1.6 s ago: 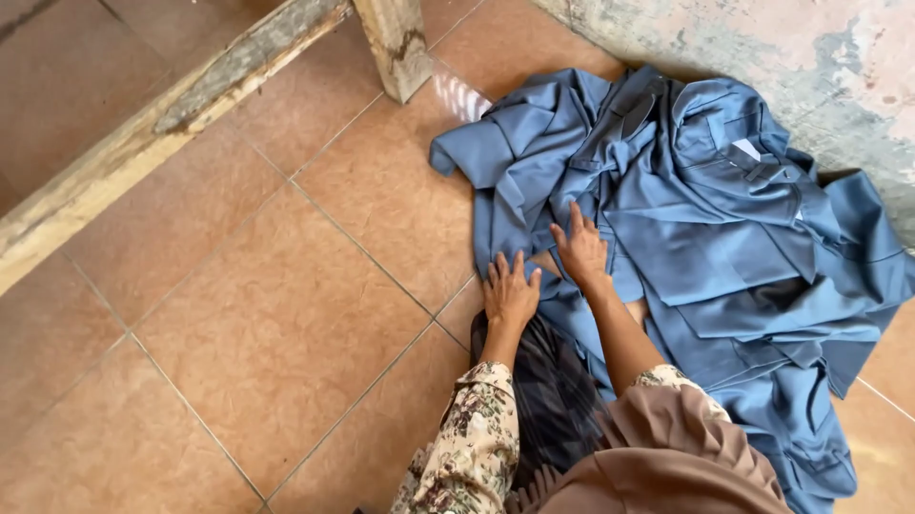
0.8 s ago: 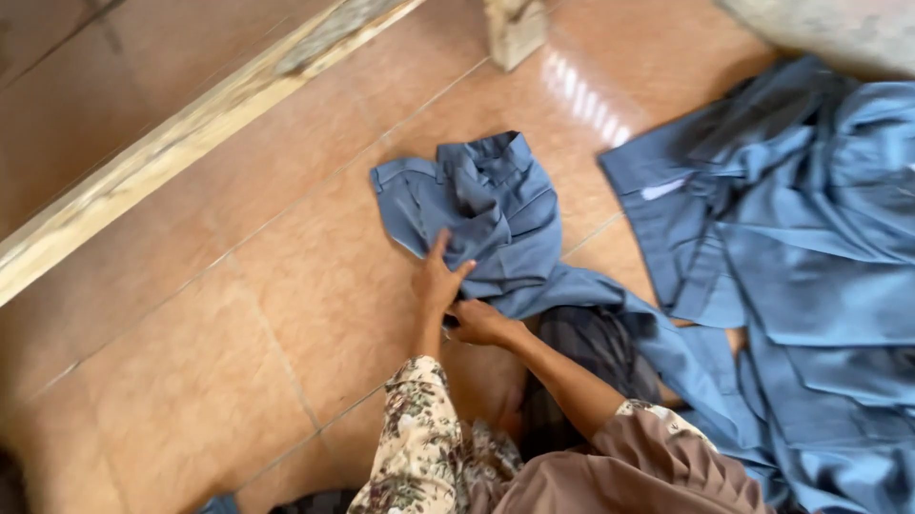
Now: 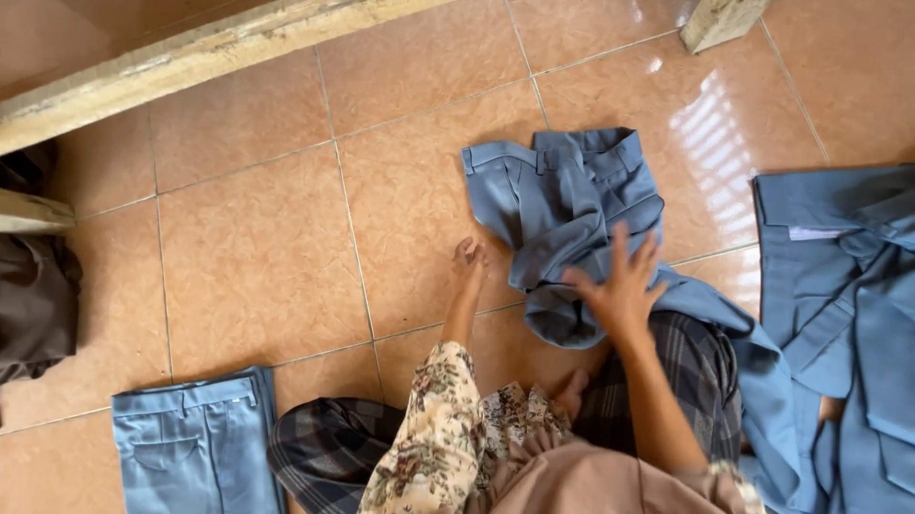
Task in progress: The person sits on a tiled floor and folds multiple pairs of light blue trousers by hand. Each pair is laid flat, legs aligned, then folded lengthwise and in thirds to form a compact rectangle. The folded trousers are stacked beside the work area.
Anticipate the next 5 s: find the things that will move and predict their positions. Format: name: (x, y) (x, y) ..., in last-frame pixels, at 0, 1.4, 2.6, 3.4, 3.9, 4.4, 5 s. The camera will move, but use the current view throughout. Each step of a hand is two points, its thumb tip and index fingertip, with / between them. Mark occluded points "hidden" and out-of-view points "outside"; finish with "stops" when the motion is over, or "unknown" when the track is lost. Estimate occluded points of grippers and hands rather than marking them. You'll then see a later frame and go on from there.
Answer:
light blue trousers: (579, 236) (557, 236) (461, 255) (475, 259) (483, 271) (467, 231) (455, 256)
left hand: (483, 242)/(470, 238) (424, 304)/(418, 310) (244, 294)/(218, 295) (330, 329)/(328, 335) (331, 313)/(330, 318) (279, 251)/(295, 260) (200, 269)/(205, 277)
right hand: (562, 272)/(622, 223) (457, 334)/(454, 275) (323, 192)/(324, 182) (334, 226)/(299, 222) (357, 332)/(350, 335) (555, 233)/(556, 236) (472, 297)/(481, 287)

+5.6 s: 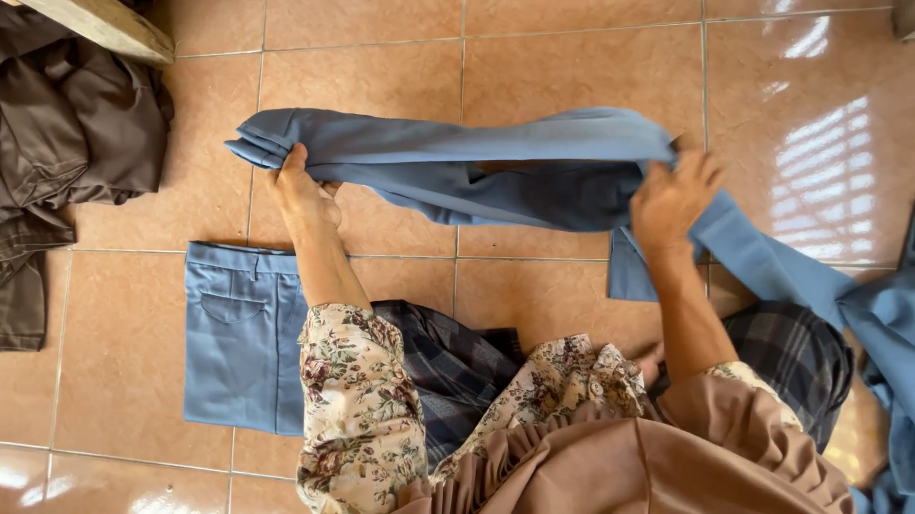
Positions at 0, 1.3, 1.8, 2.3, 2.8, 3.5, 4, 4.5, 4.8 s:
light blue trousers: (536, 168) (480, 166) (472, 192) (433, 175) (467, 198) (455, 211) (452, 215) (466, 215) (477, 216)
left hand: (295, 144)/(285, 154) (241, 220)/(254, 225) (486, 198)/(497, 228) (346, 148)/(388, 152) (373, 231)/(398, 244) (470, 239)/(454, 229) (472, 257)/(449, 233) (486, 256)/(468, 229) (567, 238)/(573, 209)
right hand: (652, 160)/(649, 178) (557, 231)/(559, 233) (520, 246)/(524, 251) (601, 190)/(610, 196) (628, 249)/(643, 259) (652, 149)/(629, 161) (692, 255)/(671, 240) (685, 243)/(720, 234) (622, 215)/(642, 191)

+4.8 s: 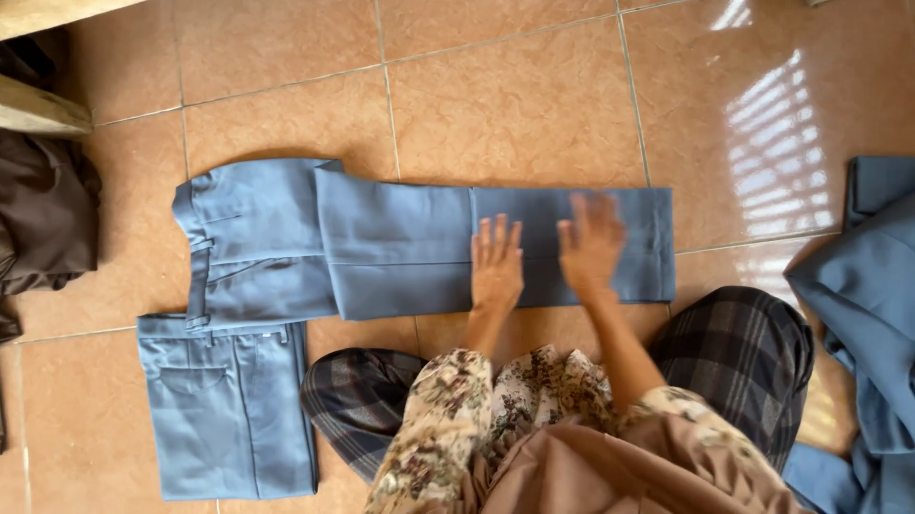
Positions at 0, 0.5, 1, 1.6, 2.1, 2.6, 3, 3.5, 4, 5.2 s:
light blue trousers: (422, 246) (423, 246) (413, 245) (424, 237) (524, 235) (447, 236) (442, 230) (428, 237) stops
left hand: (517, 251)/(517, 223) (423, 198)/(411, 171) (466, 204)/(457, 177) (507, 256)/(487, 231) (605, 250)/(588, 230) (473, 222)/(506, 223) (480, 259)/(458, 248) (515, 236)/(508, 207) (510, 227)/(499, 200) (507, 228)/(495, 199)
right hand: (565, 222)/(578, 196) (641, 230)/(660, 207) (648, 210)/(669, 184) (645, 250)/(670, 245) (806, 224)/(816, 178) (517, 230)/(540, 188) (593, 228)/(602, 211) (515, 229)/(520, 199) (591, 204)/(592, 189) (527, 245)/(538, 212)

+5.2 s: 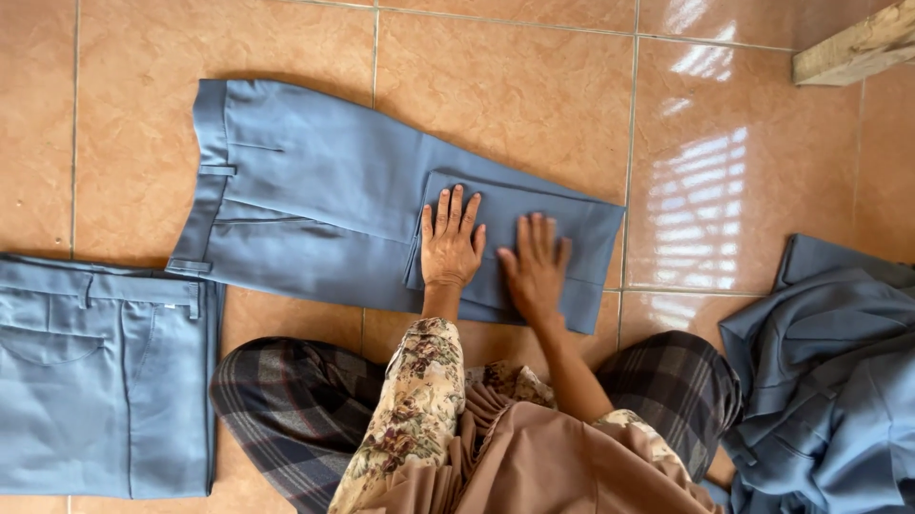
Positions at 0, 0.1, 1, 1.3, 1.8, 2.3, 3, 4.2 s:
light blue trousers: (393, 211) (391, 214) (494, 244) (492, 242) (483, 240) (483, 250) stops
left hand: (483, 225)/(478, 193) (478, 225)/(471, 194) (518, 276)/(497, 244) (491, 243)/(510, 242) (392, 258)/(382, 238) (437, 274)/(407, 245) (440, 263)/(427, 233) (419, 290)/(380, 272)
right hand: (501, 249)/(521, 217) (539, 253)/(561, 223) (686, 278)/(684, 259) (549, 236)/(575, 198) (541, 271)/(550, 247) (568, 268)/(576, 245) (577, 183)/(597, 161) (497, 350)/(534, 285)

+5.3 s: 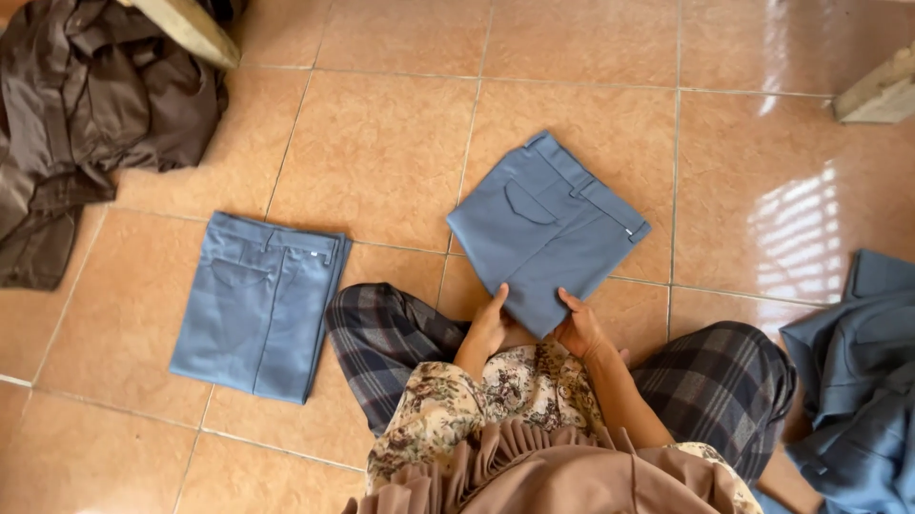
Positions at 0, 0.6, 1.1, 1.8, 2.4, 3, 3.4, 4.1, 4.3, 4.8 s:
light blue trousers: (548, 231) (482, 240) (220, 281) (270, 308) (216, 303) stops
light blue trousers: hidden hidden hidden hidden hidden hidden hidden hidden (640, 284) (589, 263)
left hand: (513, 273)/(508, 289) (443, 262)/(434, 245) (189, 355)/(163, 353) (277, 385)/(259, 388) (310, 289)/(271, 279) (343, 255)/(307, 239) (376, 235)/(342, 215) (507, 247)/(488, 218) (488, 260)/(469, 230) (493, 278)/(482, 249)
right hand: (559, 282)/(552, 285) (576, 234)/(577, 219) (292, 204)/(309, 195) (337, 260)/(352, 238) (329, 280)/(314, 246) (363, 258)/(357, 220) (398, 249)/(401, 211) (513, 255)/(537, 226) (494, 264)/(507, 230) (581, 213)/(603, 176)

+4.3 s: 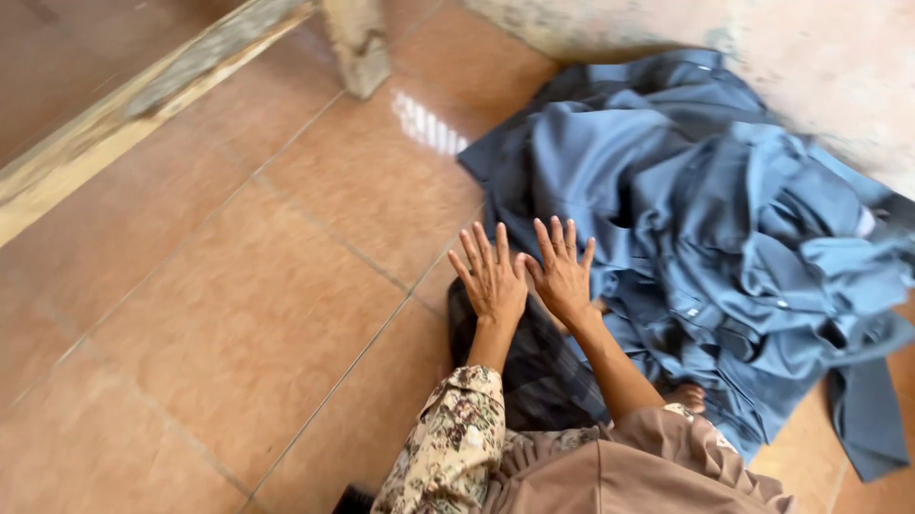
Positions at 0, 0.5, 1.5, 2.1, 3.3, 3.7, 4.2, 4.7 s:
light blue trousers: (686, 271) (623, 251) (726, 364) (746, 335) (614, 266) (529, 267) (539, 277) (449, 235)
left hand: (523, 258)/(500, 227) (536, 277)/(518, 247) (644, 241)/(631, 221) (651, 193)/(649, 197) (424, 136)/(386, 119) (266, 226)/(216, 226) (450, 268)/(460, 280) (269, 205)/(295, 193)
right hand: (524, 260)/(538, 223) (618, 202)/(641, 162) (839, 356)/(839, 341) (839, 262)/(868, 293) (561, 290)/(548, 250) (471, 301)/(457, 280) (505, 315)/(496, 295) (544, 338)/(523, 299)

